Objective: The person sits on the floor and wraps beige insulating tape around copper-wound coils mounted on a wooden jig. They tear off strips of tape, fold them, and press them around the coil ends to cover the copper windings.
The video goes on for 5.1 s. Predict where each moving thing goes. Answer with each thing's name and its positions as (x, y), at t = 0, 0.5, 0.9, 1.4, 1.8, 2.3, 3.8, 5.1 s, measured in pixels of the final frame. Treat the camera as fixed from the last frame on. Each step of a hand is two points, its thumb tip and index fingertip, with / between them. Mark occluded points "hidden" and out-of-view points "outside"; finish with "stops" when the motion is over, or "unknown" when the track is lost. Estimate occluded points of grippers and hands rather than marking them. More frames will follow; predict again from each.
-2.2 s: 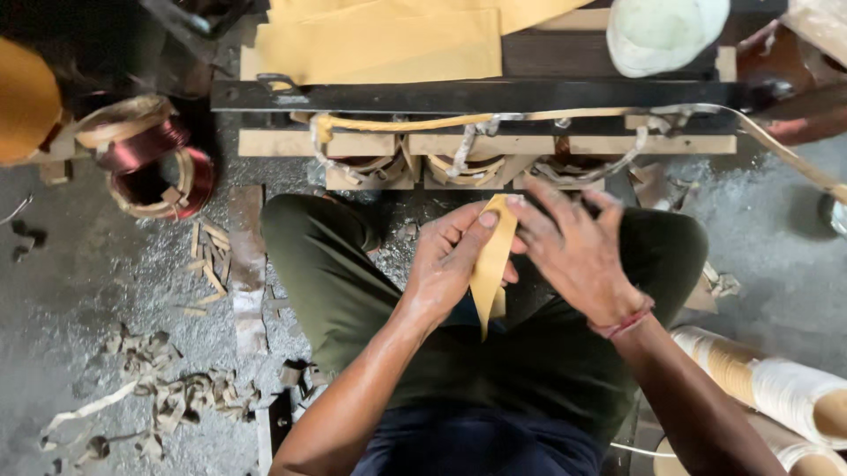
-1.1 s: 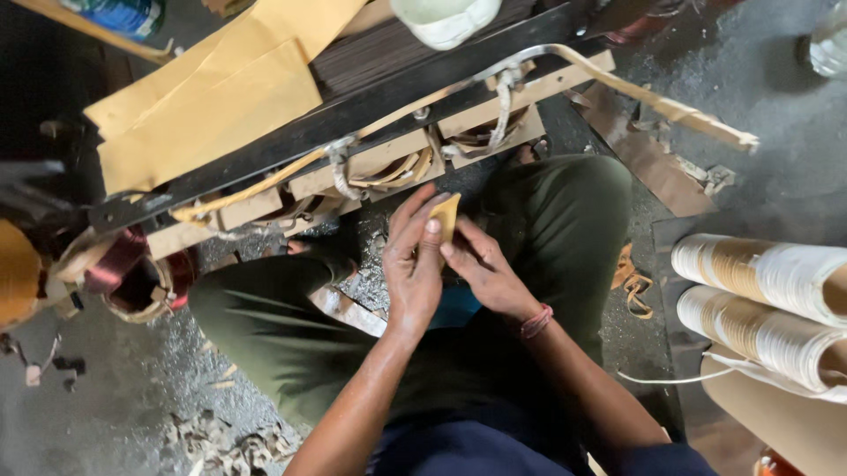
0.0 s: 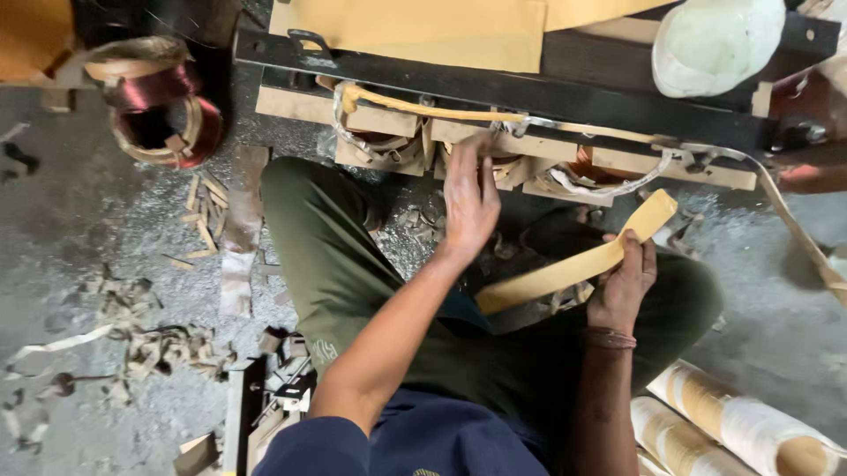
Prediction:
beige insulating tape strip: (576, 268) (546, 212) (550, 146) (548, 149) (539, 149) (498, 221) (464, 126) (457, 198)
left hand: (498, 161)/(504, 139) (494, 129)/(498, 123) (487, 136)/(507, 98) (496, 135)/(497, 122) (497, 136)/(504, 124) (513, 144)/(515, 129) (495, 170)/(529, 120) (500, 138)/(509, 121)
right hand: (629, 236)/(622, 233) (552, 184)/(557, 177) (539, 133)/(545, 124) (535, 136)/(545, 128) (529, 132)/(538, 124) (515, 149)/(526, 144) (528, 165)/(531, 155) (463, 156)/(472, 160)

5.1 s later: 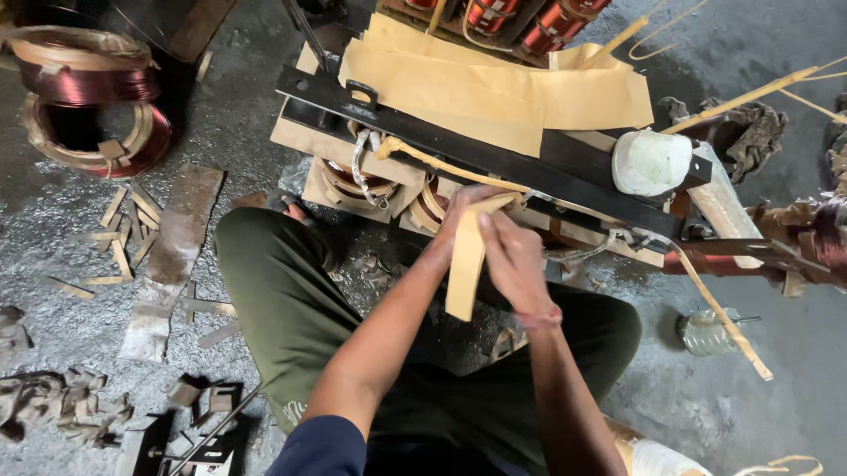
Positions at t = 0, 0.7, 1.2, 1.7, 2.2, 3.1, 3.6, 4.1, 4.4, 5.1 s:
beige insulating tape strip: (467, 251) (461, 171) (536, 225) (481, 242) (476, 171) (542, 190) (543, 219) (532, 175) (540, 164) (512, 205)
left hand: (504, 204)/(510, 192) (509, 215)/(523, 199) (517, 218)/(526, 200) (517, 206)/(515, 201) (525, 215)/(526, 195) (517, 218)/(533, 218) (527, 215)/(531, 198) (519, 224)/(537, 205) (517, 201)/(529, 188) (518, 186)/(516, 182)
right hand: (491, 217)/(492, 221) (524, 231)/(534, 218) (539, 240)/(549, 238) (524, 211)/(538, 210) (541, 221)/(556, 213) (533, 231)/(549, 215) (546, 230)/(554, 222) (536, 166)/(546, 165) (563, 152)/(561, 154) (506, 212)/(506, 212)

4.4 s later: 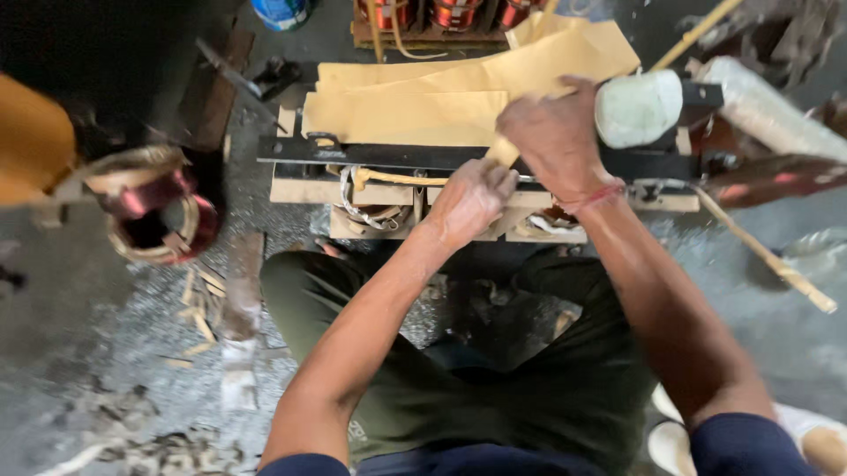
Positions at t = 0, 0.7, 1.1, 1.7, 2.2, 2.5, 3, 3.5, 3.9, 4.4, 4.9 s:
beige insulating tape strip: (503, 152) (498, 196) (508, 203) (533, 143) (531, 180) (527, 183) (516, 209) (519, 156) (522, 184) (537, 195) (528, 199)
left hand: (496, 192)/(505, 176) (497, 177)/(496, 173) (497, 184)/(505, 177) (513, 166)/(508, 164) (508, 176)/(513, 168) (513, 176)/(521, 175) (507, 201)/(520, 183) (519, 180)/(509, 164) (521, 179)/(521, 175) (539, 182)/(533, 178) (532, 181)/(526, 181)
right hand: (515, 136)/(513, 138) (494, 205)/(496, 204) (508, 219)/(512, 206) (548, 196)/(547, 185) (521, 203)/(534, 188) (521, 208)/(540, 188) (526, 190)/(523, 208) (523, 172)/(529, 179) (528, 193)/(534, 171) (544, 200)/(547, 205) (607, 137)/(626, 132)

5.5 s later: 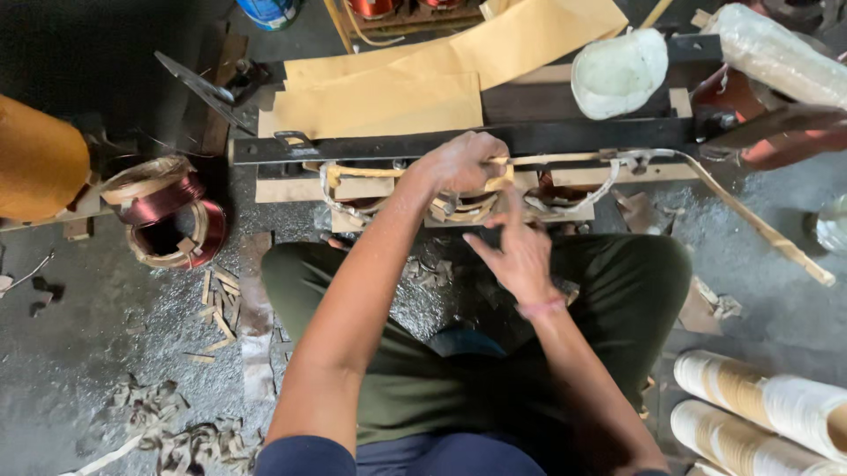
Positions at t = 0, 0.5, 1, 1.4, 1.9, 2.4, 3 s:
beige insulating tape strip: (500, 176) (501, 180) (497, 176) (507, 156) (506, 155) (507, 175) (509, 169)
right hand: (468, 241)/(502, 197) (495, 194)/(494, 191) (510, 173)/(500, 186) (553, 165)/(550, 160) (497, 201)/(511, 150) (508, 198)/(526, 165) (518, 168)/(513, 170)

